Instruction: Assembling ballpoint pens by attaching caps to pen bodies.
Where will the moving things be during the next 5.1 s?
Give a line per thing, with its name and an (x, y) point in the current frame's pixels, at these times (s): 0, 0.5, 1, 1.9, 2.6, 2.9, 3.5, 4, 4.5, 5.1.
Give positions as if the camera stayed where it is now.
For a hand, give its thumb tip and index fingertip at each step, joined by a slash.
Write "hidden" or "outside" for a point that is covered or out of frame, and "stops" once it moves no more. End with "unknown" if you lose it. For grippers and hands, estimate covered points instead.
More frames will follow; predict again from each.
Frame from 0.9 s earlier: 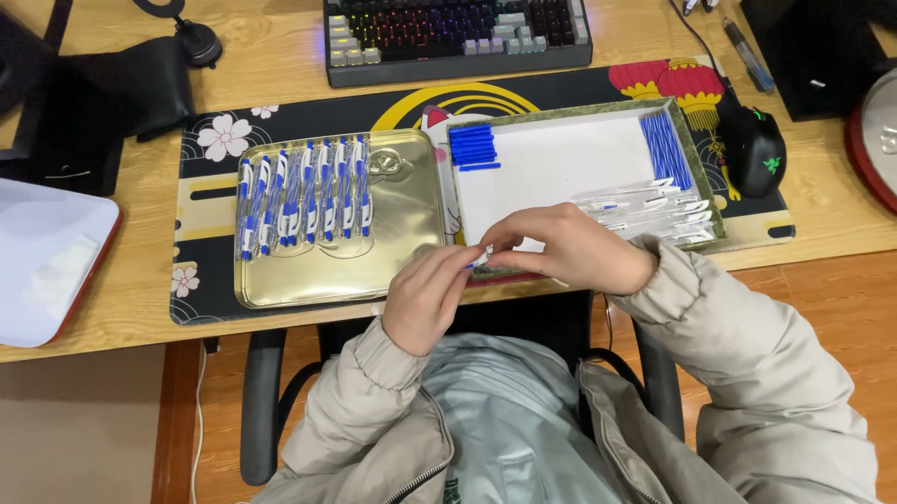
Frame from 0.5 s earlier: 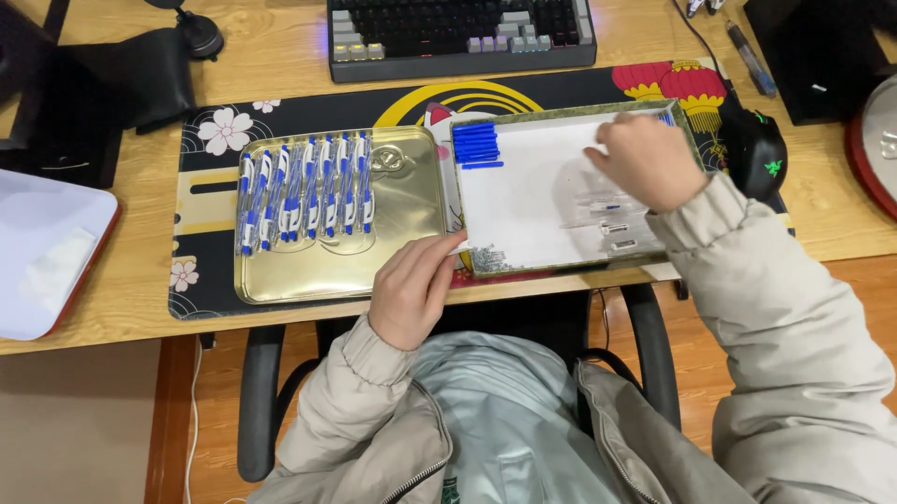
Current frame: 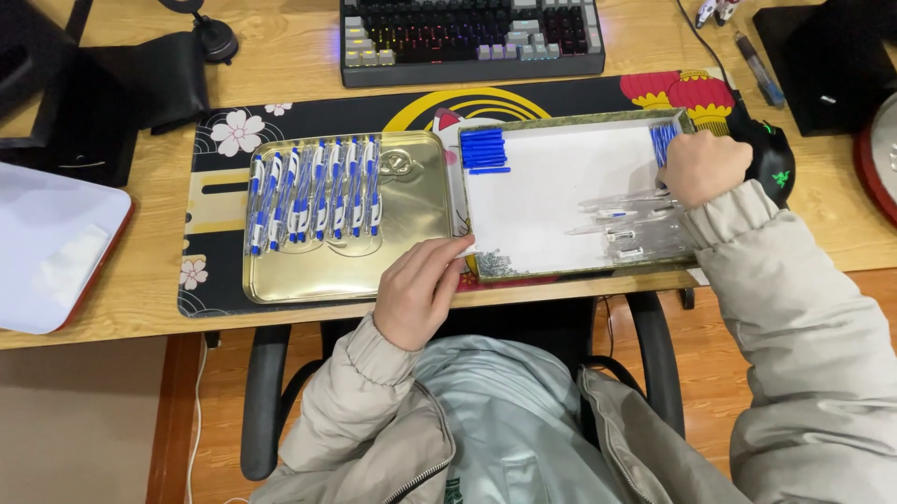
clear pen barrel with white clip: (462, 252) hidden hidden (468, 268) (466, 270) (457, 277) (453, 282) (467, 300) (475, 310) (472, 318)
thin blue ink refill: hidden hidden (623, 150) (519, 256) (513, 258) (493, 265) hidden hidden hidden hidden
blue plastic pen cap piece: (489, 171) (489, 171) (489, 171) (489, 171) (489, 171) (489, 171) (493, 176) (527, 284) (527, 294) (522, 300)
left hand: (456, 260)/(471, 240) (457, 263)/(471, 243) (460, 264)/(480, 243) (476, 271)/(483, 263) (475, 271)/(476, 263) (478, 278)/(473, 266) (476, 282)/(468, 272) (486, 292)/(491, 282) (505, 305)/(509, 292) (505, 314)/(506, 301)
right hand: (670, 166)/(683, 179) (672, 138)/(688, 152) (622, 155)/(619, 151) (537, 250)/(527, 250) (526, 254)/(515, 255) (494, 227)/(477, 221) (507, 177)/(510, 173) (529, 291)/(523, 282) (530, 296)/(521, 292) (539, 300)/(539, 292)

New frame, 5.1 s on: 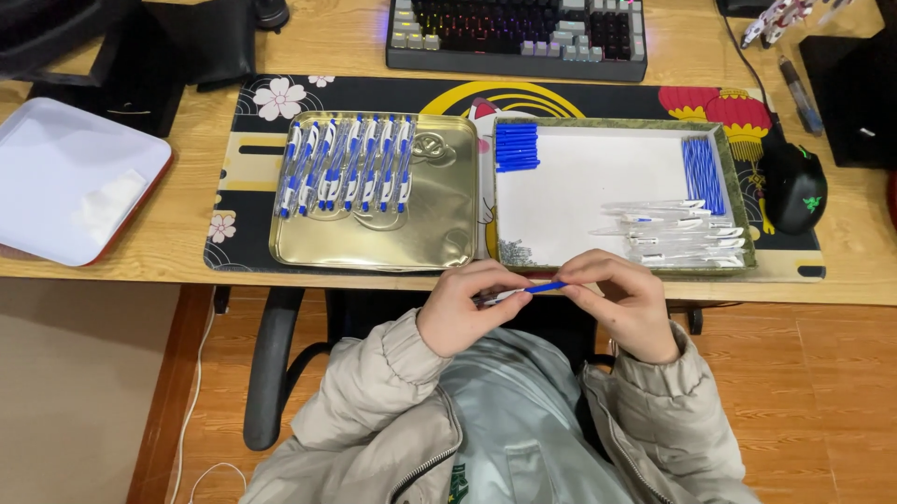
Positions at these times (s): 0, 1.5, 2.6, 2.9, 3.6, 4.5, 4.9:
clear pen barrel with white clip: (495, 298) (504, 305) (261, 417) (253, 417) (406, 267) (361, 255) (402, 156)
blue plastic pen cap piece: (545, 287) (540, 301) (257, 376) (250, 376) (378, 234) (314, 224) (406, 131)
left hand: (528, 298)/(530, 286) (536, 306)/(542, 294) (429, 442)/(432, 434) (432, 439)/(456, 416) (367, 201)/(394, 228) (277, 204)/(332, 212) (403, 167)/(400, 132)
right hand: (563, 288)/(564, 281) (544, 308)/(541, 301) unknown

